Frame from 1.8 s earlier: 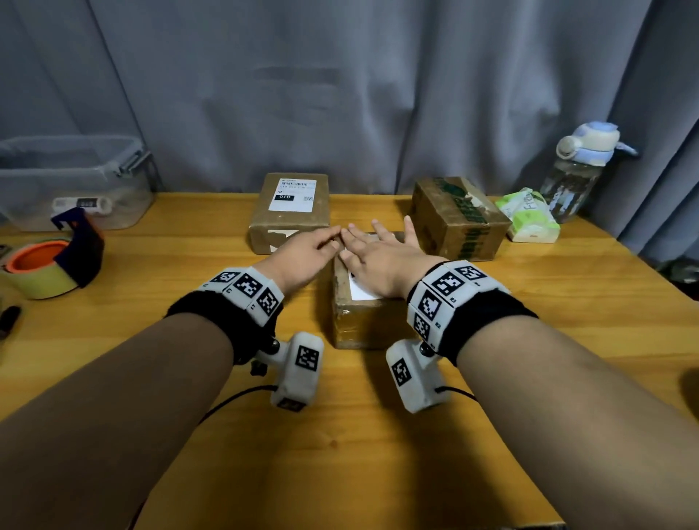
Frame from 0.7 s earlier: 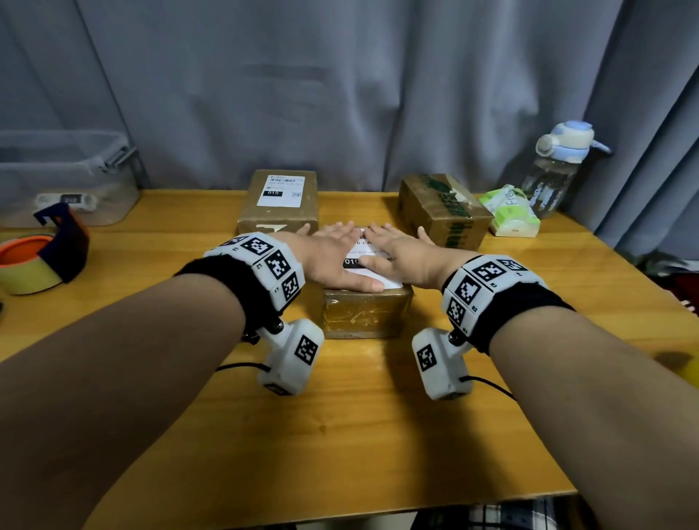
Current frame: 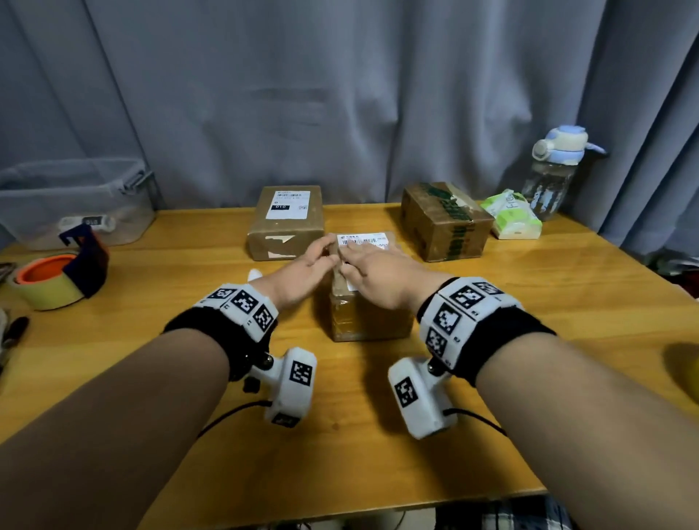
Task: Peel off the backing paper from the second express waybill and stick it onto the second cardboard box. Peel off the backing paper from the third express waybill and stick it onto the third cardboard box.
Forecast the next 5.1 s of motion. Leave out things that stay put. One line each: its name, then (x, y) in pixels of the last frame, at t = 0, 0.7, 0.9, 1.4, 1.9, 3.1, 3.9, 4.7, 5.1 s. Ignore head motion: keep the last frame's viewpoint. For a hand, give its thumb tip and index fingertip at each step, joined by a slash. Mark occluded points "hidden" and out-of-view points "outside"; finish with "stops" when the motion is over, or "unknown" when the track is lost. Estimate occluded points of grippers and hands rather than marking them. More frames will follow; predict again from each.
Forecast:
small cardboard box with glossy yellowish tape: (369, 293) (369, 293) (369, 293) (370, 289) (374, 252) (345, 206) stops
white express waybill: hidden hidden hidden hidden (245, 308) (245, 308) (228, 323) (260, 294) (289, 272)
left hand: (337, 258)/(337, 238) (348, 239)/(335, 246) (371, 250)/(357, 227) (357, 329)/(338, 236) (326, 251)/(313, 214) (291, 197)/(287, 184) (269, 313)/(271, 280) (240, 278)/(254, 276) (274, 283)/(262, 275)
right hand: (342, 262)/(340, 245) (358, 240)/(367, 225) (370, 247)/(369, 228) (370, 275)/(387, 241) (380, 256)/(372, 228) (352, 215)/(352, 188) (270, 314)/(280, 275) (293, 283)/(301, 285) (314, 238)/(312, 243)

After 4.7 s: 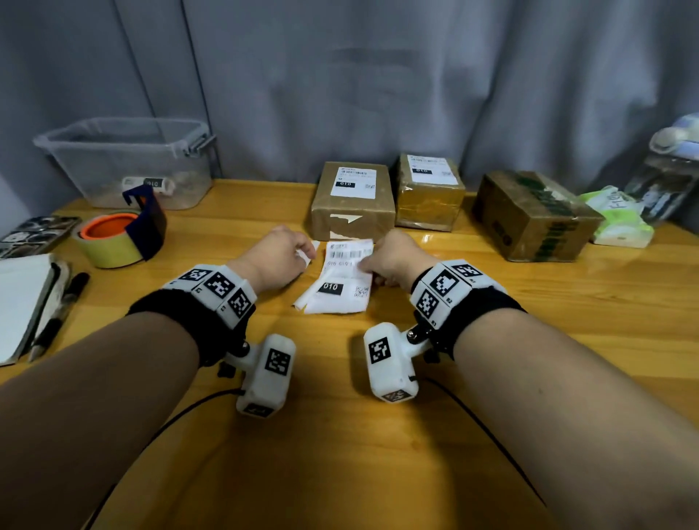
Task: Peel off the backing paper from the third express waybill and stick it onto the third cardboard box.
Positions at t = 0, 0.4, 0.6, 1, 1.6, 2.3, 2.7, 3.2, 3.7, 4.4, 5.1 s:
white express waybill: (340, 278) (387, 254) (400, 264) (419, 280) (403, 292) (420, 306) (419, 313) (421, 314) (442, 319) (432, 334) (445, 346)
left hand: (302, 257)/(315, 256) (339, 266)/(325, 256) (360, 217)/(346, 215) (369, 226)/(362, 234) (385, 222)/(388, 229) (384, 222)/(387, 226) (389, 227)/(390, 233) (387, 233)/(386, 232) (402, 228)/(403, 231) stops
right hand: (358, 268)/(366, 271) (391, 220)/(388, 226) (398, 211)/(394, 229) (408, 216)/(405, 235) (388, 230)/(383, 219) (391, 229)/(385, 228) (391, 218)/(386, 233) (385, 222)/(382, 230) (404, 219)/(394, 231) (394, 219)/(396, 233) (391, 233)/(397, 244)

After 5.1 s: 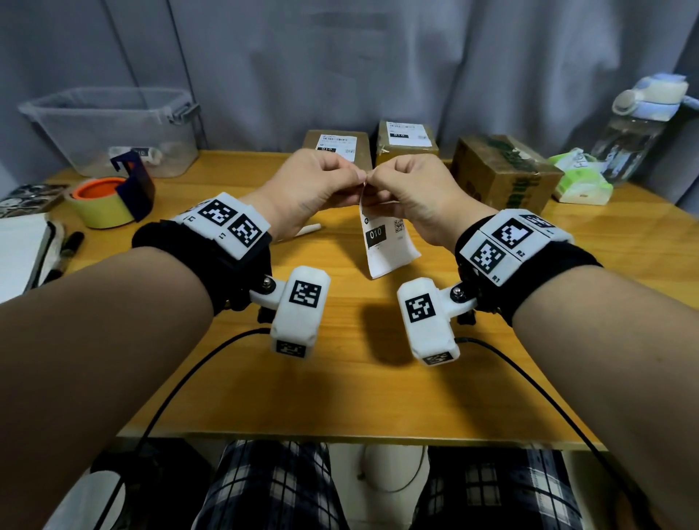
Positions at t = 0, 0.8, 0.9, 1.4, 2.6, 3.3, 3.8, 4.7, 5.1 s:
white express waybill: (384, 233) (364, 231) (366, 230) (385, 227) (387, 205) (394, 193) (395, 188) stops
white waybill backing paper: hidden hidden hidden hidden (381, 203) (379, 186) (367, 190) (351, 190) (337, 196)
left hand: (367, 175)/(368, 179) (356, 180)/(359, 185) (353, 181)/(357, 185) (367, 184)/(366, 191) (389, 176)/(388, 180) (371, 178)/(379, 182) (354, 187)/(360, 190) (322, 190)/(322, 183) (313, 204)/(303, 185)
right hand: (362, 180)/(366, 188) (358, 182)/(355, 191) (359, 184)/(356, 192) (364, 195)/(367, 199) (391, 164)/(380, 178) (400, 169)/(396, 177) (411, 173)/(404, 180) (426, 172)/(422, 184) (428, 173)/(427, 183)

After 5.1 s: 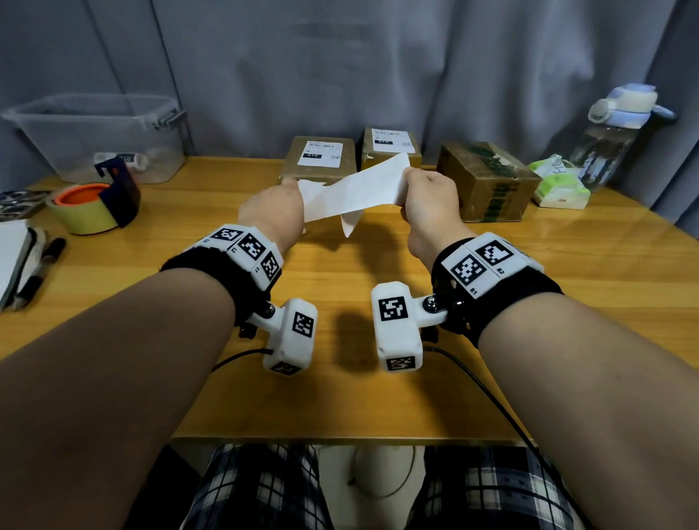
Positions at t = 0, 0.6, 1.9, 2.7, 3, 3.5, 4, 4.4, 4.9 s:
white express waybill: (377, 188) (384, 183) (393, 178) (397, 186) (391, 179) (404, 139) (456, 140) (496, 139) (514, 117)
white waybill backing paper: (321, 201) (311, 197) (307, 195) (303, 208) (293, 234) (280, 223) (267, 212) stops
left hand: (297, 209)/(288, 190) (269, 201)/(264, 197) (261, 198)/(257, 208) (298, 206)/(282, 203) (297, 198)/(292, 201) (401, 170)/(388, 149) (439, 132)/(437, 131) (478, 122)/(469, 134) (483, 148)/(459, 137)
right hand: (407, 178)/(406, 188) (429, 173)/(413, 182) (448, 161)/(435, 163) (426, 174)/(414, 174) (419, 164)/(410, 167) (427, 125)/(410, 136) (475, 116)/(471, 131) (522, 121)/(512, 134) (534, 116)/(534, 117)

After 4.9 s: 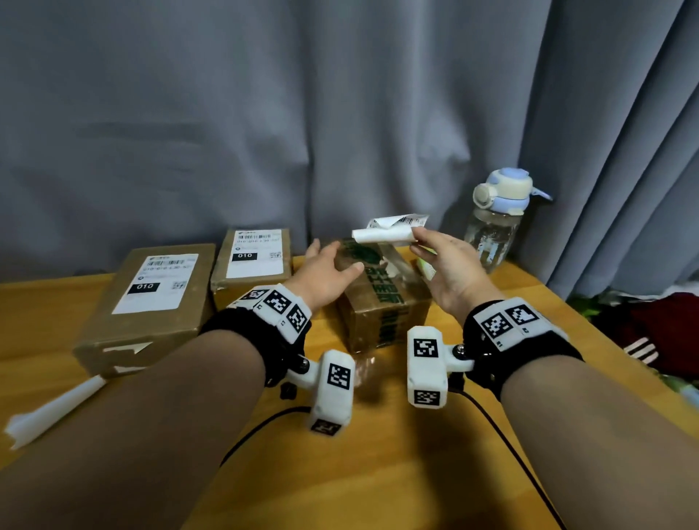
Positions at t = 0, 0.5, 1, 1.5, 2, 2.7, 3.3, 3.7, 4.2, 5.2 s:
cardboard box with green-printed tape: (381, 293) (364, 364) (298, 476) (304, 470) stops
white express waybill: (388, 229) (384, 315) (295, 394) (288, 415) (261, 412) (269, 421) (275, 414) (275, 413) (282, 405) (283, 409)
left hand: (361, 263)/(337, 241) (354, 344)/(330, 308) (202, 404)/(234, 390) (269, 395)/(262, 395) (255, 386)/(249, 378) (257, 389)/(244, 356) (264, 364)/(254, 378) (272, 366)/(251, 386) (290, 390)/(257, 363) (289, 394)/(253, 364)
right hand: (410, 229)/(410, 230) (418, 305)/(416, 306) (341, 378)/(337, 384) (305, 370)/(332, 380) (293, 407)/(305, 413) (281, 418)/(305, 440) (293, 425)/(309, 450) (297, 422)/(322, 424) (306, 421)/(315, 419) (294, 420)/(312, 428)

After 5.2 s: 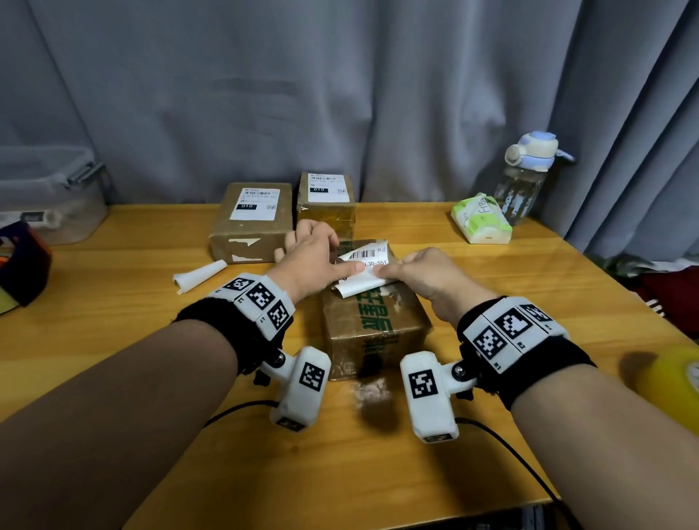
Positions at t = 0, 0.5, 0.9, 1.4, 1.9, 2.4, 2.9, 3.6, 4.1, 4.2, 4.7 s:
white express waybill: (364, 269) (366, 272) (365, 272) (368, 280) (370, 286) (365, 277) (372, 285) (367, 279) (365, 283) (365, 284) (361, 289)
left hand: (366, 263)/(341, 246) (364, 274)/(323, 231) (367, 282)/(326, 217) (378, 309)/(326, 227) (370, 325)/(323, 243) (372, 305)/(376, 287) (347, 304)/(358, 288) (375, 306)/(366, 294) (376, 308)/(360, 256) (376, 308)/(356, 250) (361, 277)/(343, 240)
right hand: (373, 271)/(386, 274) (390, 251)/(383, 273) (375, 251)/(391, 268) (377, 300)/(382, 280) (382, 314)/(381, 281) (384, 299)/(364, 269) (396, 290)/(375, 273) (375, 296)/(366, 294) (376, 275)/(356, 260) (373, 271)/(357, 253) (353, 260)/(351, 233)

